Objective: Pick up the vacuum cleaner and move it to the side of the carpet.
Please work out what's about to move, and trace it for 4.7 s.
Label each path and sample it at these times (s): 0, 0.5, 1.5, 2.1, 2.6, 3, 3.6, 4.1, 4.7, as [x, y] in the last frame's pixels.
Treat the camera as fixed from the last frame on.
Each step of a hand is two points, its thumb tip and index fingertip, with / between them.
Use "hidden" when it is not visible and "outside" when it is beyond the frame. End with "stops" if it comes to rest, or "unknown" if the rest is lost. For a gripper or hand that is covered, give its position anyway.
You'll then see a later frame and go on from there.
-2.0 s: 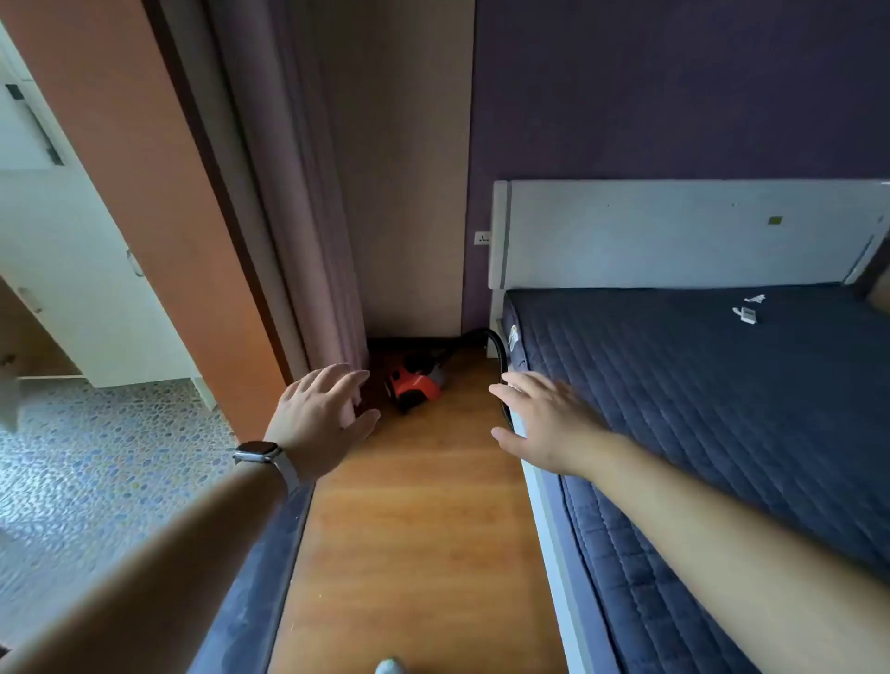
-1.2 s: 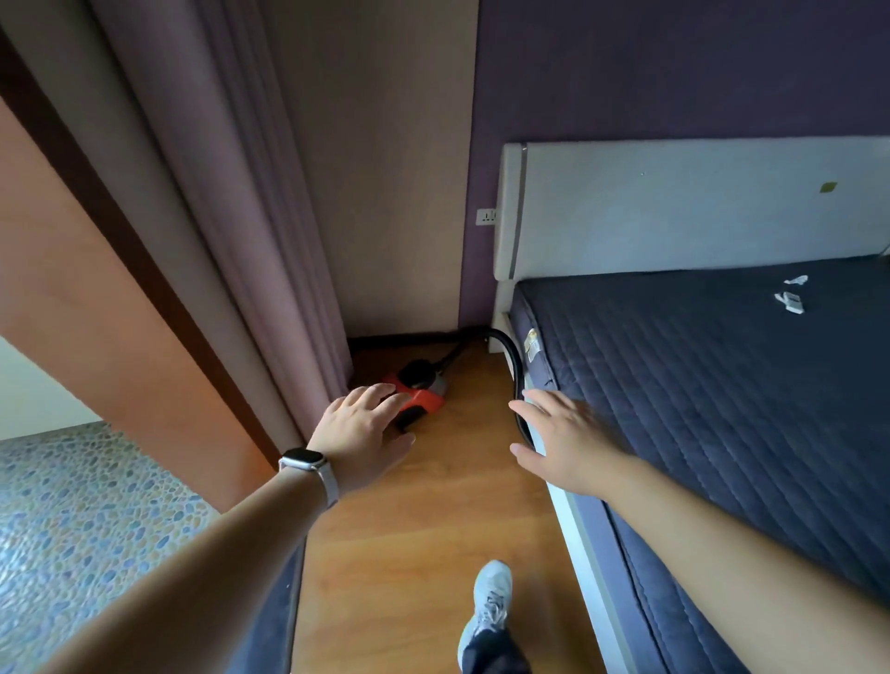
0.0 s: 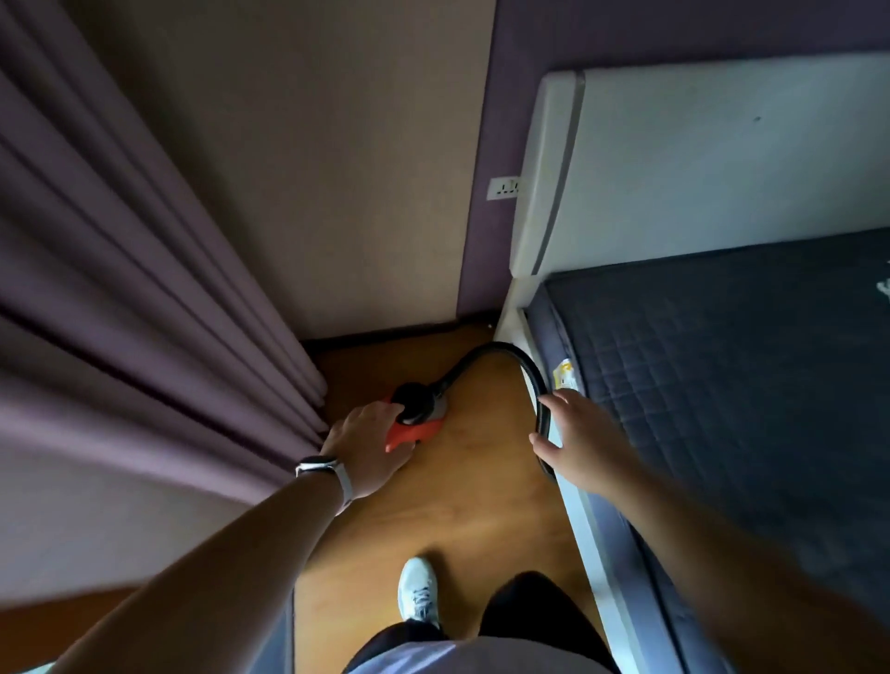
red canister vacuum cleaner with black hose: [414, 416] [414, 416] [409, 422] [429, 428] [441, 416] [444, 395] [470, 366] [463, 376] [613, 600]
black power cord with plug: hidden hidden [407, 456] hidden hidden hidden [444, 440] [444, 525] outside
left hand: [413, 439]/[401, 403] [437, 396]/[428, 377] [417, 399]/[407, 397] [431, 401]/[423, 411] [453, 377]/[444, 388] [466, 342]/[453, 356] [483, 295]/[474, 305] [499, 317]/[490, 320] [750, 652]/[700, 630]
right hand: [529, 435]/[541, 401] [519, 406]/[532, 384] [514, 408]/[524, 405] [502, 392]/[507, 386] [543, 359]/[551, 356] [571, 340]/[583, 337] [573, 279]/[584, 271] [613, 356]/[624, 361] outside

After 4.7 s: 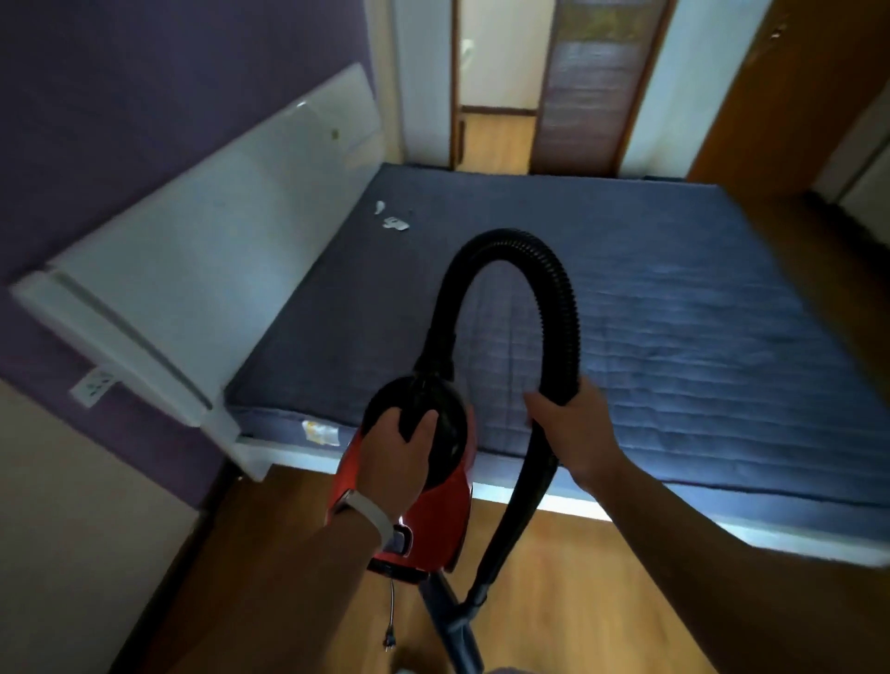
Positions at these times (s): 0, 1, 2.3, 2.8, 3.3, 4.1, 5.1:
red canister vacuum cleaner with black hose: [417, 475] outside outside outside outside outside outside
black power cord with plug: [389, 638] outside outside outside outside outside outside
left hand: [430, 409]/[422, 428] outside outside outside outside outside outside
right hand: [528, 402]/[541, 410] outside outside outside outside outside outside

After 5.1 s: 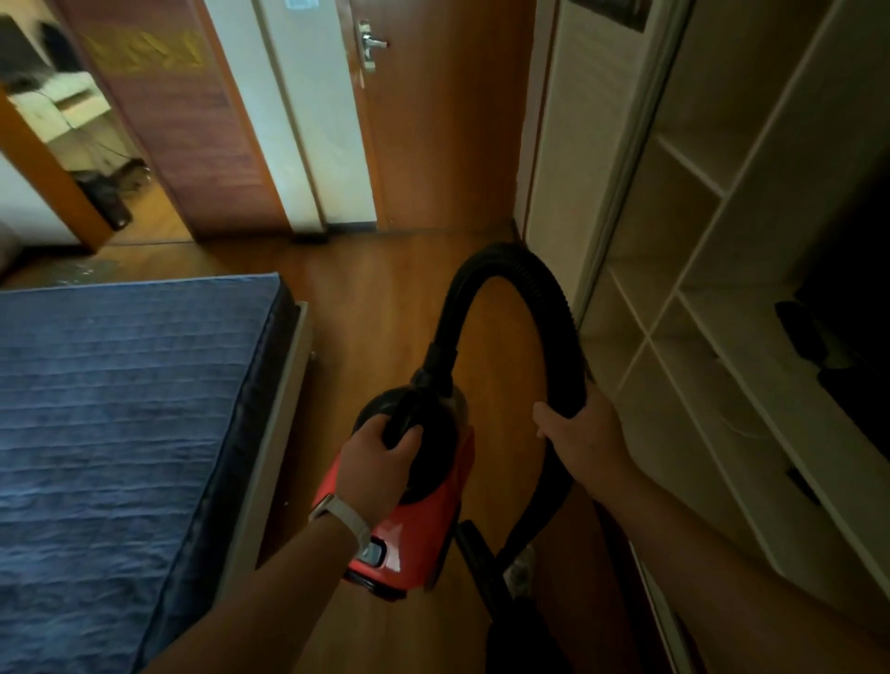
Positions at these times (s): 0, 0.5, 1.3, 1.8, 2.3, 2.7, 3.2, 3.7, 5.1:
red canister vacuum cleaner with black hose: [407, 489] [428, 311] [407, 182] [395, 150] [362, 124] [303, 119] [245, 107] [212, 96] [51, 127]
black power cord with plug: [394, 665] [417, 417] [402, 234] [402, 181] [378, 139] [319, 136] hidden hidden [76, 124]
left hand: [419, 428]/[412, 442] [418, 272]/[414, 281] [402, 164]/[400, 169] [385, 138]/[382, 145] [346, 116]/[345, 119] [294, 114]/[294, 118] [232, 102]/[232, 107] [192, 95]/[194, 99] [32, 128]/[36, 133]
right hand: [537, 411]/[546, 423] [492, 251]/[499, 256] [452, 148]/[453, 146] [424, 118]/[429, 119] [379, 100]/[379, 96] [320, 91]/[321, 86] [257, 82]/[257, 79] [209, 79]/[213, 76] [43, 109]/[42, 108]

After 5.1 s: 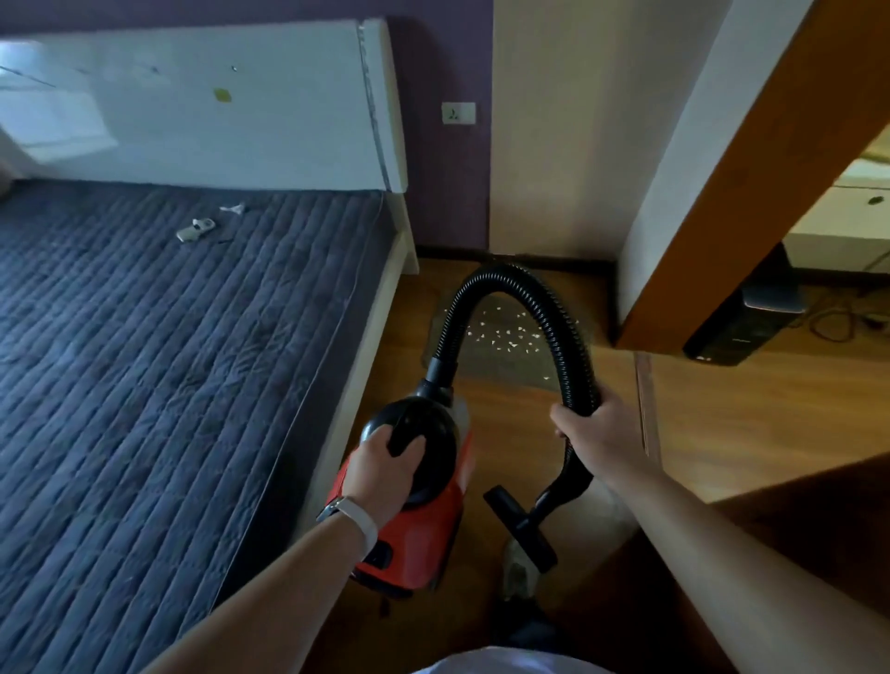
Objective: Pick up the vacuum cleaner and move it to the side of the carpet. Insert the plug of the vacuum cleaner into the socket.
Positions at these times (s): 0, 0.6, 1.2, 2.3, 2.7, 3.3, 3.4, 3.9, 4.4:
red canister vacuum cleaner with black hose: [412, 493] [366, 352] [375, 330] [410, 363] [409, 360] [407, 361] [404, 368] [398, 378] [404, 379]
black power cord with plug: [384, 607] hidden hidden hidden hidden hidden hidden [405, 445] [406, 446]
left hand: [418, 434]/[407, 447] [374, 330]/[366, 337] [385, 324]/[378, 332] [404, 351]/[404, 359] [401, 348]/[401, 356] [399, 349]/[398, 354] [401, 352]/[397, 353] [396, 407]/[380, 405] [399, 413]/[402, 419]
right hand: [549, 414]/[557, 406] [462, 302]/[468, 300] [446, 295]/[452, 298] [444, 305]/[447, 297] [440, 306]/[441, 295] [432, 301]/[431, 287] [421, 315]/[418, 305] [395, 377]/[383, 372] [407, 377]/[405, 367]

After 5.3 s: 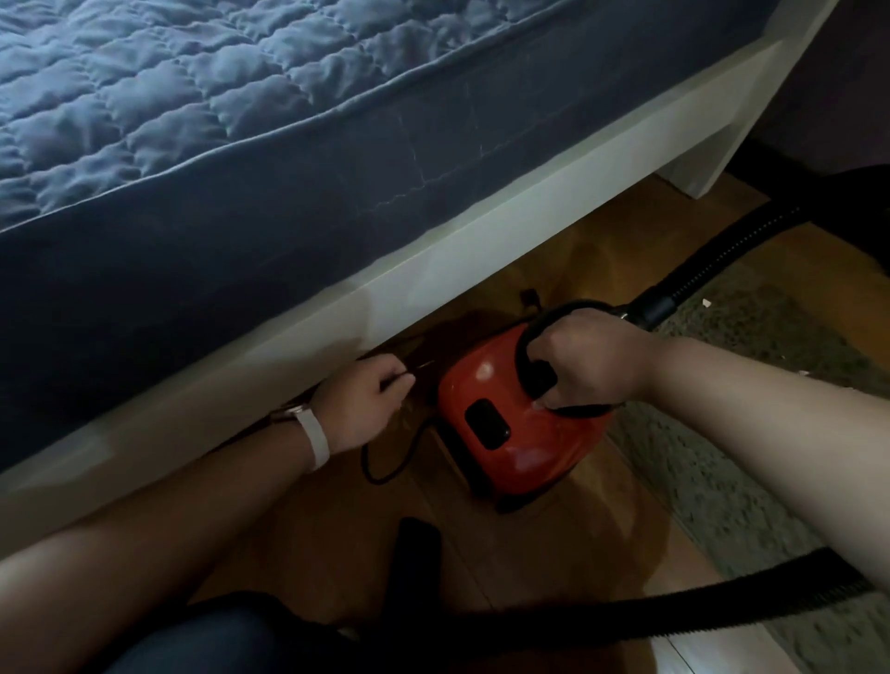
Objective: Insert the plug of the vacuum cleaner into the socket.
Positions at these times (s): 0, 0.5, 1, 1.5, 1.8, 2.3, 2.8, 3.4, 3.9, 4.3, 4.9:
black power cord with plug: [530, 299] [513, 297] [513, 296] [500, 316] [496, 316] [501, 313] [525, 318] [488, 301] [510, 361] [483, 343] [482, 315]
left hand: [409, 374]/[403, 396] [436, 436]/[441, 425] [423, 459]/[443, 443] [431, 450]/[428, 452] [435, 464]/[450, 444] [419, 425]/[428, 414] [447, 416]/[437, 431] [393, 391]/[372, 423] [437, 374]/[432, 401] [381, 467]/[361, 470] [443, 394]/[433, 423]
right hand: [528, 404]/[553, 376] [535, 411]/[561, 381] [549, 407]/[573, 380] [551, 400]/[564, 375] [550, 398]/[573, 373] [553, 401]/[574, 373] [553, 388]/[566, 358] [554, 379]/[565, 350] [541, 391]/[558, 362] [524, 383]/[547, 357] [517, 386]/[541, 361]

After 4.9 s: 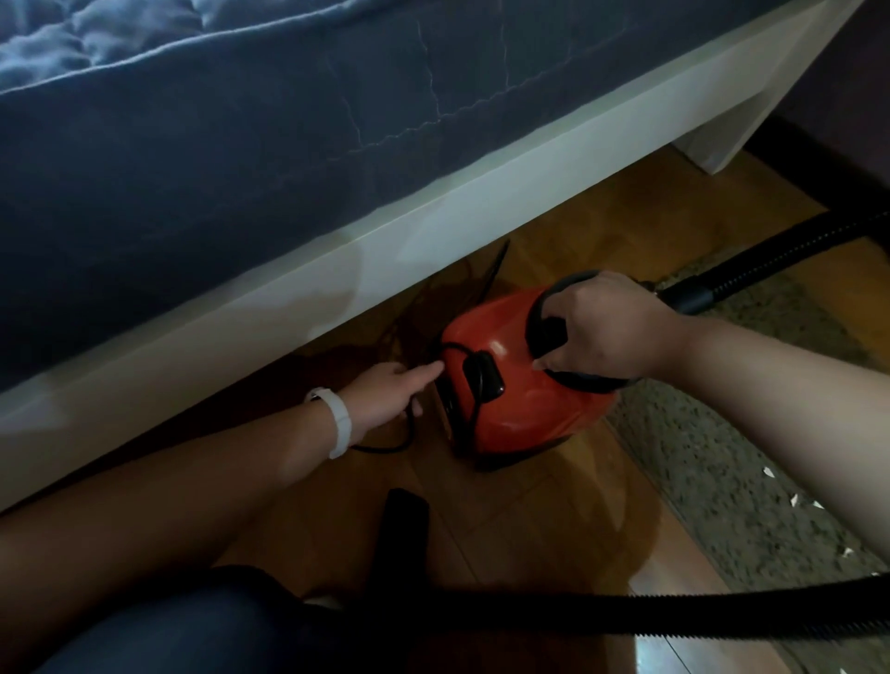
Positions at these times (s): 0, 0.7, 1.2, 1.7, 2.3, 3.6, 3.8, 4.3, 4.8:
red canister vacuum cleaner with black hose: [523, 370] [526, 363] [533, 349] [548, 374] [539, 358] [533, 352] [542, 347] [564, 346] [564, 346]
black power cord with plug: [489, 278] [495, 273] [492, 267] [456, 249] [413, 366] [486, 277] [492, 260] [604, 210] [784, 98]
left hand: [442, 361]/[428, 392] [505, 453]/[470, 349] [451, 389]/[438, 320] [387, 306]/[385, 294] [442, 339]/[447, 348] [486, 307]/[463, 311] [482, 292]/[473, 303] [538, 328]/[538, 340] [538, 276]/[480, 308]
right hand: [525, 356]/[551, 331] [512, 351]/[537, 327] [535, 334]/[555, 312] [559, 360]/[588, 339] [537, 340]/[565, 323] [513, 332]/[520, 309] [515, 310]/[522, 302] [614, 152]/[597, 173] [788, 97]/[767, 138]

